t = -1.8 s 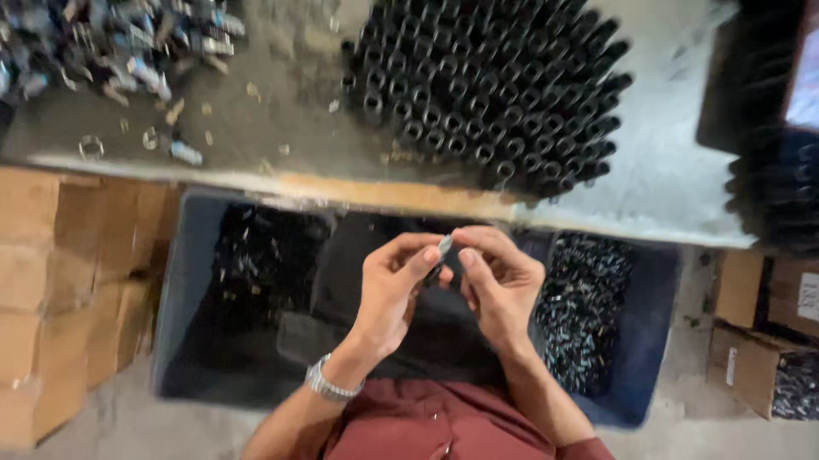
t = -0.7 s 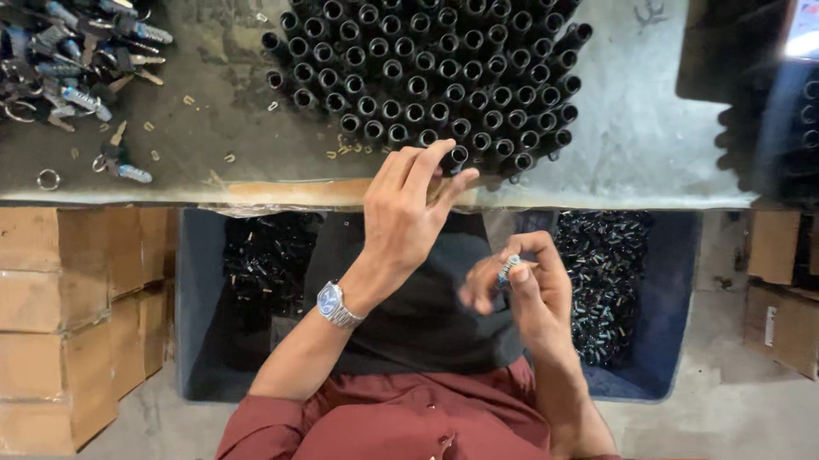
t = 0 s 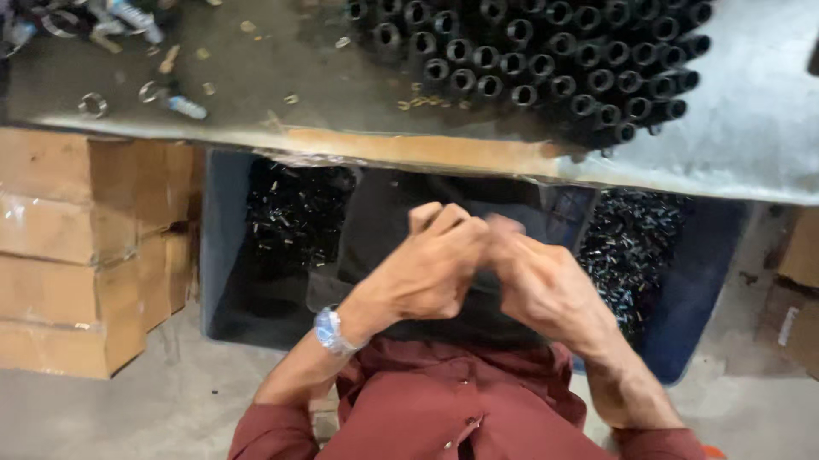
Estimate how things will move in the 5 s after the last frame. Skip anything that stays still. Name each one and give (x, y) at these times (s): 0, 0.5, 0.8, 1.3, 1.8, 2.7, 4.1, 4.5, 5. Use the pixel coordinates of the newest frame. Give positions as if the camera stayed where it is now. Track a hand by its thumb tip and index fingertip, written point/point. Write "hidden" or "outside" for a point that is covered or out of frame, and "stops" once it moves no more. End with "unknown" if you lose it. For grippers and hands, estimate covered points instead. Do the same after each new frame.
silver and blue lock core with keys: (184, 106) (184, 106) (193, 95) (468, 215) (480, 236) (453, 223) hidden hidden hidden
left hand: (466, 280)/(490, 255) (253, 197)/(258, 175) (193, 98)/(175, 75) (442, 205)/(462, 206) (464, 244)/(453, 246) (432, 229)/(454, 166) outside outside outside
right hand: (491, 252)/(492, 239) (390, 188)/(396, 111) (462, 201)/(464, 194) (490, 214)/(498, 207) (483, 243)/(480, 229) (464, 231)/(466, 229) (434, 169)/(421, 123) (435, 200)/(425, 199) (457, 160)/(448, 150)

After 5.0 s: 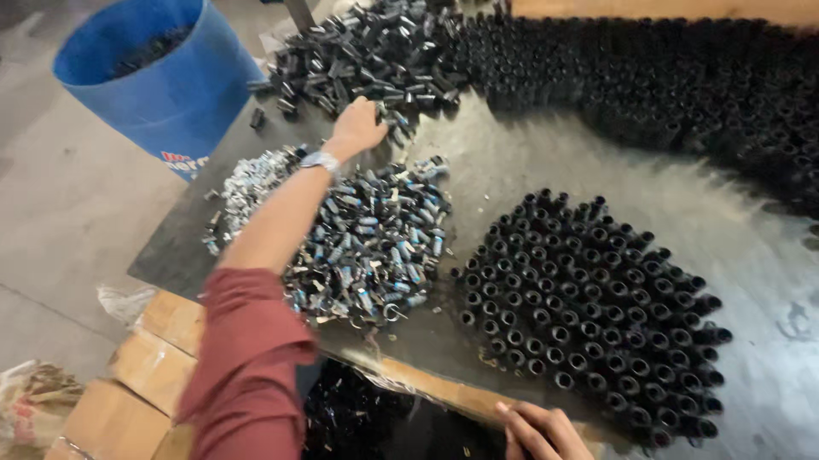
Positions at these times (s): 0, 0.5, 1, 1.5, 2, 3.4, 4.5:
silver and blue lock core with keys: hidden hidden hidden (528, 424) (483, 441) outside hidden
left hand: (399, 120)/(385, 109) (448, 139)/(432, 110) (429, 213)/(429, 206) (489, 433)/(487, 415) outside/(478, 428) (498, 371)/(487, 342) outside/(408, 440)
right hand: (513, 419)/(505, 408) (504, 422)/(505, 419) (508, 435)/(506, 429) (525, 422)/(524, 407) outside outside outside/(525, 448)

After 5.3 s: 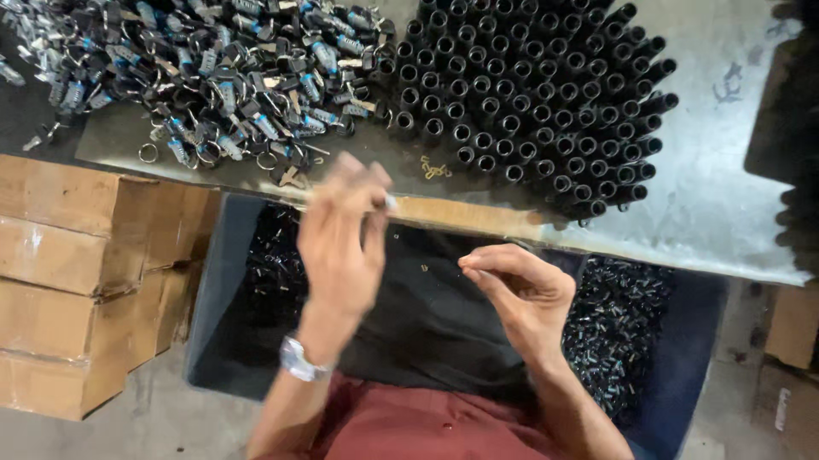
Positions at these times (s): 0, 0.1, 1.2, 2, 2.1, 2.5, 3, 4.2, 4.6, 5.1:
silver and blue lock core with keys: (386, 202) (417, 223) (502, 256) (425, 307) hidden hidden hidden hidden hidden hidden
black tubular lock housing: (404, 121) (404, 121) (404, 140) hidden hidden hidden hidden hidden hidden hidden
silver and blue lock core with keys: hidden hidden hidden hidden hidden (380, 129) (416, 252) (518, 260) (468, 290) hidden
black tubular lock housing: hidden hidden hidden hidden hidden hidden (467, 158) (457, 212) (452, 282) (327, 300)
left hand: (395, 205)/(388, 189) (427, 231)/(412, 216) (416, 146)/(398, 120) (394, 300)/(400, 257) (337, 285)/(354, 253) (369, 138)/(367, 113) (419, 255)/(424, 240) (475, 216)/(448, 210) (455, 297)/(469, 259) (316, 295)/(331, 283)
right hand: (473, 274)/(474, 264) (476, 270)/(478, 262) (512, 250)/(498, 243) (446, 310)/(436, 289) (438, 249)/(451, 229) (446, 248)/(463, 199) (472, 277)/(477, 270) (525, 278)/(526, 243) (488, 299)/(480, 293) (438, 258)/(462, 203)

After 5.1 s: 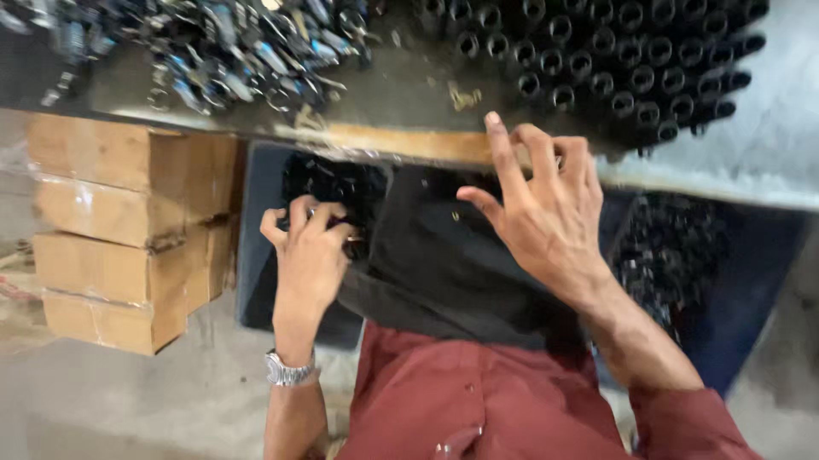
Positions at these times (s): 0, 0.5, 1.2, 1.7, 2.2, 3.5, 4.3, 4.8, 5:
silver and blue lock core with keys: hidden (393, 100) (492, 196) (529, 206) (585, 178) hidden hidden hidden hidden
black tubular lock housing: (467, 46) (467, 46) (467, 46) (467, 46) (452, 141) hidden hidden hidden hidden
left hand: (344, 241)/(358, 228) (383, 125)/(388, 73) (479, 216)/(476, 199) (497, 256)/(486, 215) (476, 124)/(436, 132) (302, 45)/(301, 13) (323, 67)/(324, 34) (464, 196)/(490, 192) (472, 206)/(489, 202)
right hand: (470, 196)/(498, 131) (527, 206)/(529, 196) (508, 199)/(519, 191) (544, 201)/(533, 189) (587, 202)/(604, 156) (509, 138)/(513, 131) (507, 184)/(509, 171) (499, 199)/(514, 191) (519, 193)/(535, 190)

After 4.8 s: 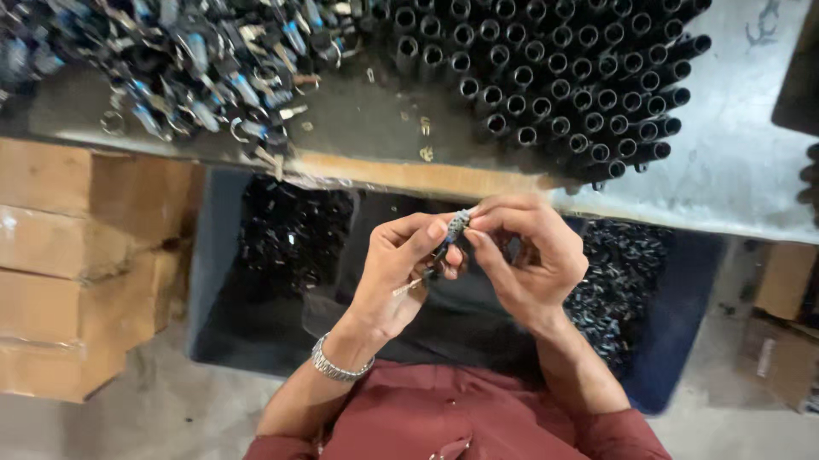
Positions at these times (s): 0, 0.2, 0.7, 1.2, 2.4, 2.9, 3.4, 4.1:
silver and blue lock core with keys: (454, 229) (467, 230) (481, 254) (532, 214) (467, 264) hidden hidden hidden
black tubular lock housing: (407, 52) (407, 52) (407, 52) (397, 60) (455, 261) hidden hidden hidden
silver and blue lock core with keys: hidden hidden hidden hidden hidden hidden (349, 120) (395, 186)
left hand: (436, 227)/(460, 222) (444, 236)/(459, 232) (465, 264)/(466, 253) (407, 65)/(385, 46) (458, 272)/(486, 232) (278, 174)/(257, 152) (337, 132)/(315, 111) (385, 196)/(394, 182)
right hand: (470, 230)/(484, 222) (487, 223)/(502, 221) (485, 252)/(490, 200) (551, 215)/(525, 193) (469, 263)/(494, 245) (418, 214)/(427, 165) (430, 201)/(437, 157) (457, 201)/(457, 191)

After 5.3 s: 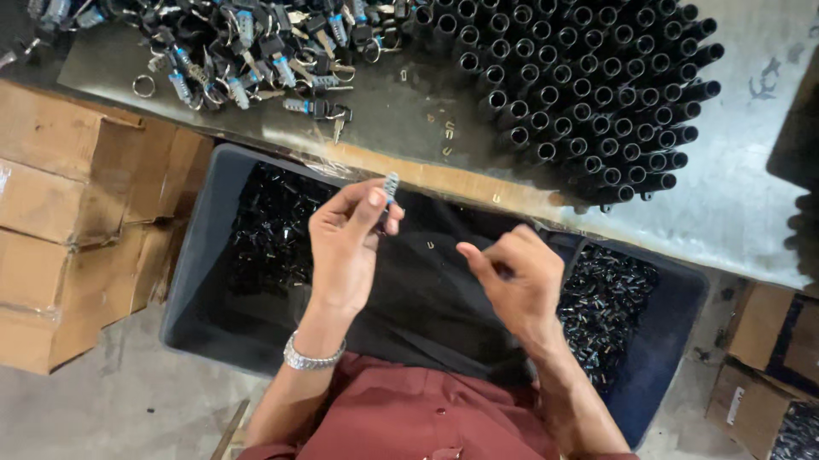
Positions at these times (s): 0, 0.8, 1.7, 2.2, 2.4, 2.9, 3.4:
silver and blue lock core with keys: (390, 190) (456, 221) (510, 257) (493, 227) (478, 249) (452, 260) hidden
black tubular lock housing: hidden hidden hidden (460, 222) (463, 239) (440, 257) hidden
left hand: (377, 196)/(387, 185) (441, 222)/(455, 214) (416, 46)/(409, 4) (455, 231)/(472, 180) (456, 248)/(454, 187) (443, 265)/(454, 225) (308, 186)/(321, 172)
right hand: (464, 247)/(482, 249) (490, 233)/(499, 215) (511, 266)/(511, 255) (507, 244)/(500, 228) (498, 259)/(498, 243) (459, 254)/(482, 261) (405, 199)/(449, 132)

